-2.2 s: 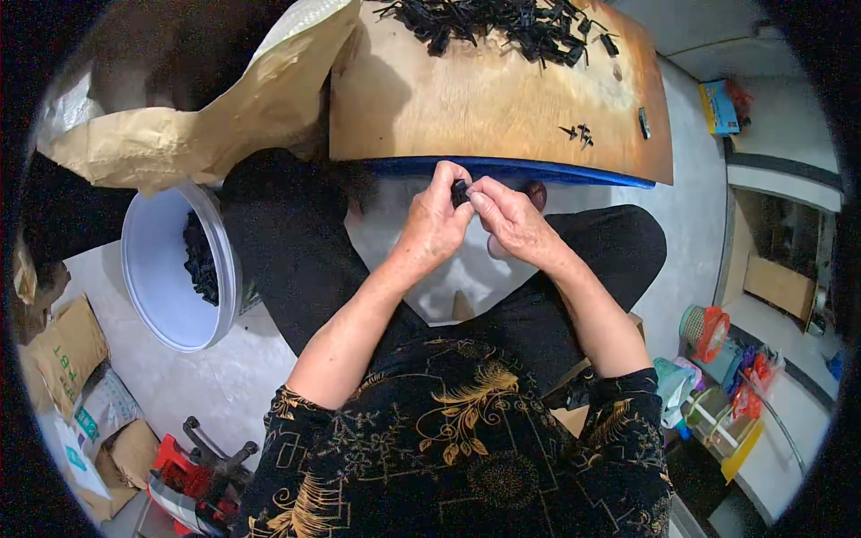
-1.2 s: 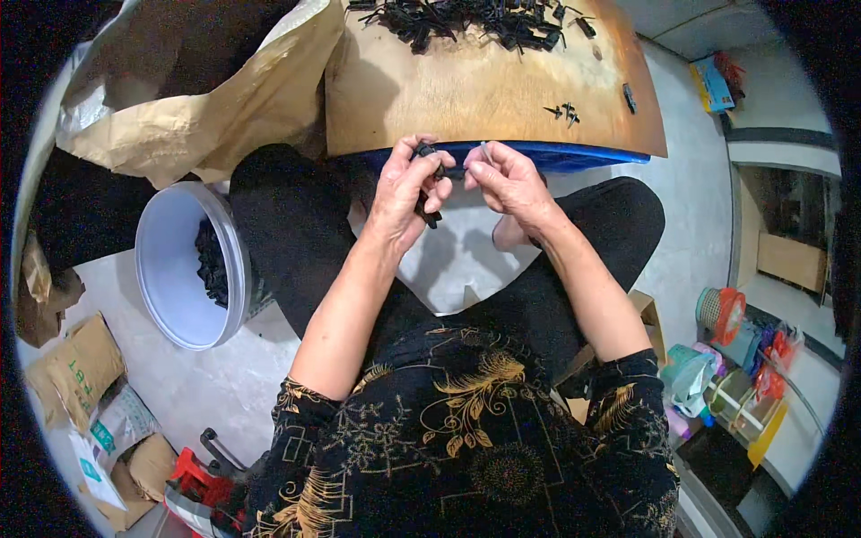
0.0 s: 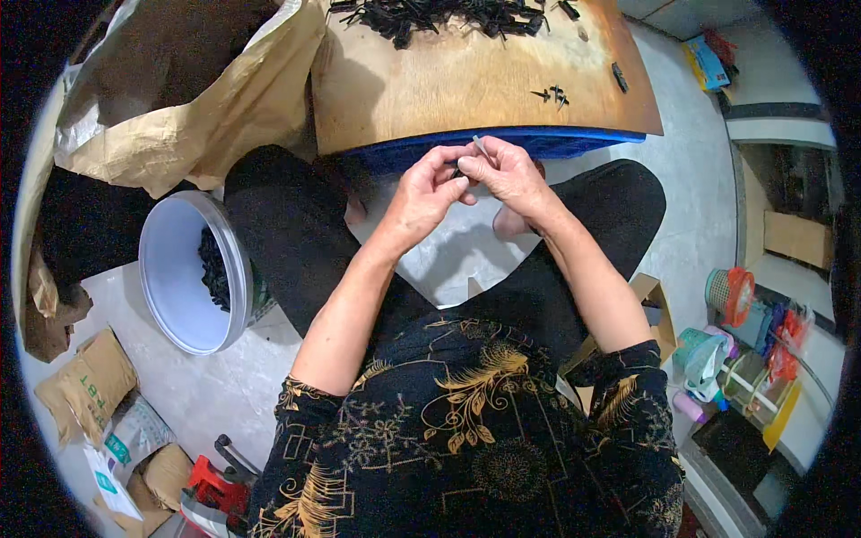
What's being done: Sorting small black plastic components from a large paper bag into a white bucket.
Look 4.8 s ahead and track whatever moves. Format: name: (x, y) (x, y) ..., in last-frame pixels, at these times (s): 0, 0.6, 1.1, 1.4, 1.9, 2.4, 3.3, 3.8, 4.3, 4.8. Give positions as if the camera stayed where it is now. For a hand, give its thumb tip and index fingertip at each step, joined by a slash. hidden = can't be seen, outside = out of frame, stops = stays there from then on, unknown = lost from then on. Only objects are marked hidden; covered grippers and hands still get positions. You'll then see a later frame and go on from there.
small metal blade tool: (480, 147) (455, 157) (453, 158) (439, 161) (518, 46) (540, 32) (465, 158) (459, 155) (453, 153) (448, 151)
black plastic clip pieces: (455, 169) (445, 152) (444, 154) (427, 164) (168, 243) hidden hidden hidden hidden hidden
black plastic clip: hidden hidden hidden hidden hidden (530, 46) (445, 153) (450, 167) (449, 171) (434, 149)
left hand: (469, 177)/(474, 152) (451, 167)/(450, 143) (445, 163)/(446, 140) (432, 165)/(431, 144) (175, 251)/(160, 234) (178, 242)/(160, 234) (447, 148)/(445, 136) (468, 178)/(456, 161) (458, 184)/(447, 163) (452, 159)/(440, 132)
right hand: (461, 158)/(458, 158) (459, 159)/(444, 151) (451, 155)/(441, 148) (433, 158)/(424, 159) (503, 48)/(524, 52) (535, 43)/(545, 53) (479, 160)/(470, 161) (466, 167)/(464, 175) (460, 176)/(463, 181) (462, 154)/(457, 156)

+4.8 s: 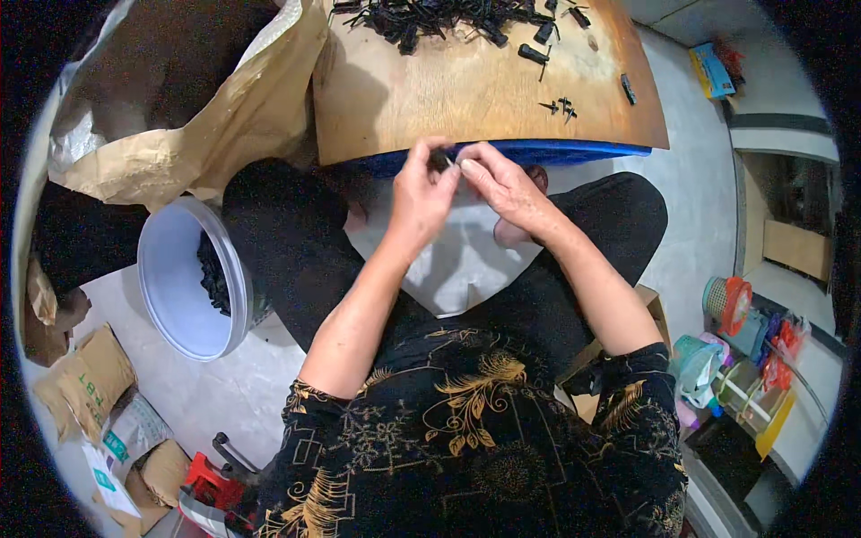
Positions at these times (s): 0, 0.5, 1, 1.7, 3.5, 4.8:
small metal blade tool: (452, 161) (501, 153) (502, 158) (474, 166) (527, 53) (483, 163)
black plastic clip: (439, 160) (464, 172) (475, 177) (466, 160) hidden hidden
black plastic clip: (533, 54) (533, 54) (533, 54) (533, 54) (515, 50) (469, 163)
left hand: (456, 170)/(445, 143) (464, 168)/(474, 146) (487, 192)/(495, 165) (468, 175)/(471, 149) (453, 157)/(457, 162) (477, 176)/(475, 154)
right hand: (467, 165)/(461, 166) (486, 164)/(476, 162) (484, 174)/(479, 166) (479, 167)/(463, 165) (518, 62)/(535, 59) (489, 163)/(475, 162)

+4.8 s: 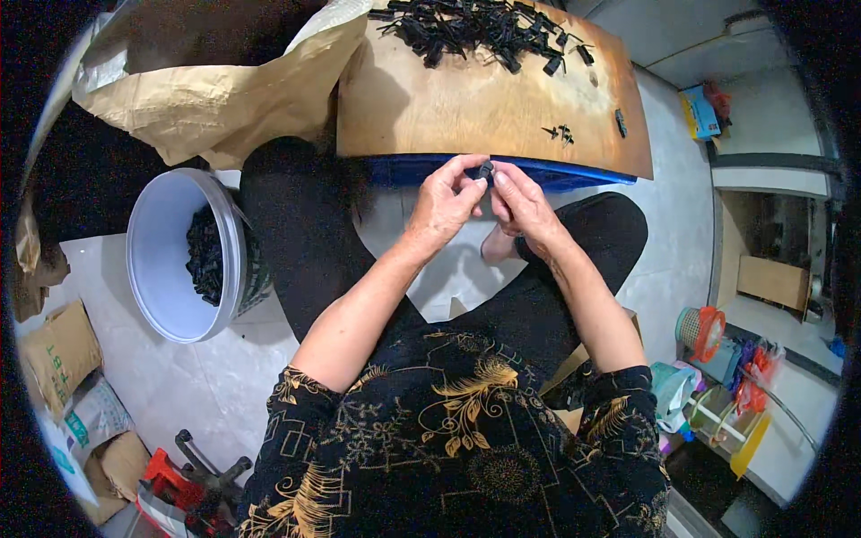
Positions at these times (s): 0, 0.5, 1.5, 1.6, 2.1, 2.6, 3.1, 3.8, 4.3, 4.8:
small metal blade tool: (492, 174) (485, 175) (509, 168) (512, 165) (509, 174) (498, 179) (486, 185) (540, 99) (568, 73) hidden
black plastic clip: (483, 171) (477, 166) (471, 168) (481, 174) (499, 191) (487, 190) (481, 178) (463, 151) (454, 147) hidden
black plastic clip: (553, 65) (553, 65) (553, 65) (553, 65) (553, 65) (553, 65) (553, 65) (553, 65) (561, 67) (494, 96)
left hand: (486, 184)/(485, 165) (483, 186)/(482, 164) (462, 169)/(458, 148) (470, 172)/(468, 153) (492, 204)/(495, 177) (487, 206)/(488, 183) (486, 196)/(479, 180) (474, 170)/(467, 164) (477, 165)/(475, 160) (155, 233)/(135, 223)
right hand: (499, 173)/(484, 173) (489, 176)/(477, 170) (499, 174)/(492, 177) (501, 174)/(495, 176) (497, 187)/(495, 190) (486, 190)/(485, 195) (489, 190)/(485, 203) (526, 105)/(537, 107) (555, 74)/(567, 84) (502, 113)/(507, 103)

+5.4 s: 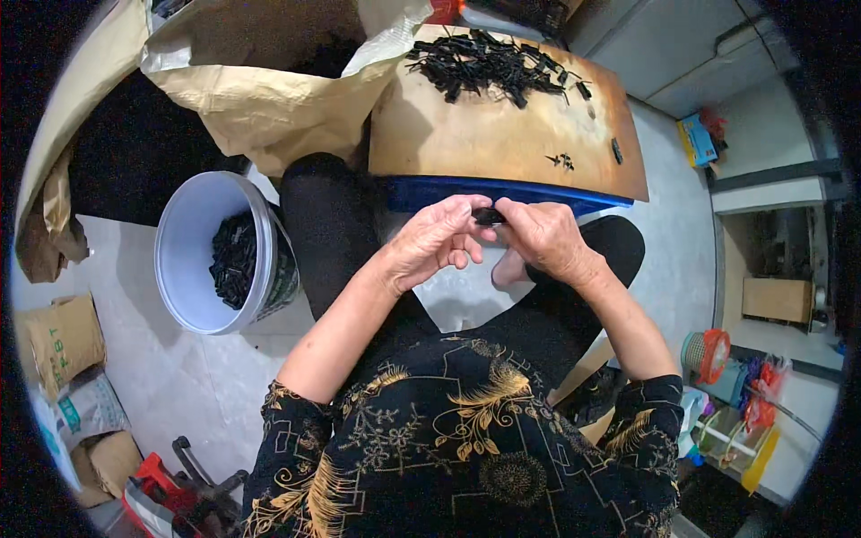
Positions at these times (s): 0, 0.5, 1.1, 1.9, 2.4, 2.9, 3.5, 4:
black plastic clip: (487, 215) (431, 207) (282, 201) hidden hidden hidden hidden hidden
black plastic clip: hidden hidden hidden (509, 116) (516, 125) (479, 183) (475, 183) (473, 188)
left hand: (467, 204)/(491, 207) (418, 208)/(417, 191) (270, 207)/(283, 192) (202, 242)/(206, 241) (453, 182)/(424, 138) (497, 199)/(486, 173) (486, 200)/(479, 177) (484, 203)/(476, 187)
right hand: (507, 228)/(504, 211) (448, 230)/(445, 204) (512, 72)/(526, 47) (513, 121)/(514, 119) (525, 120)/(512, 130) (492, 181)/(485, 178) (490, 177)/(485, 191) (487, 187)/(485, 200)

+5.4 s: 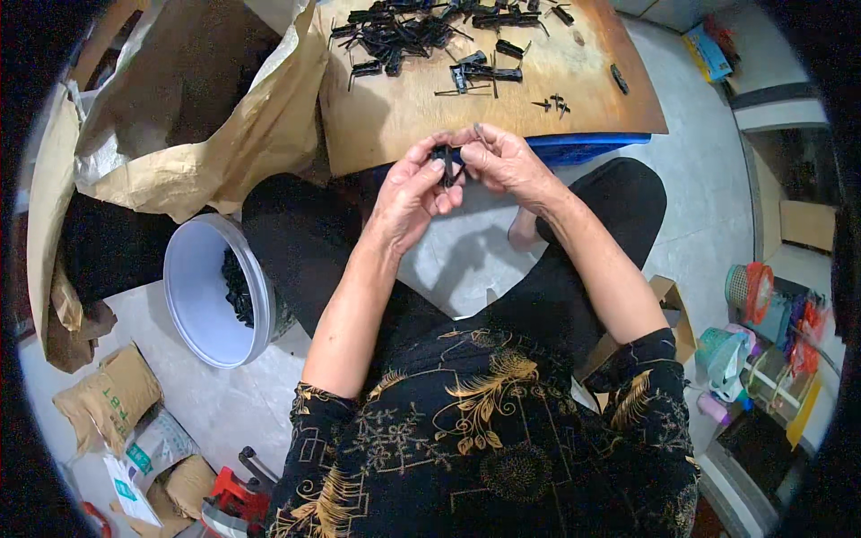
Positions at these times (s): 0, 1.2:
small metal blade tool: (480, 134) (450, 154)

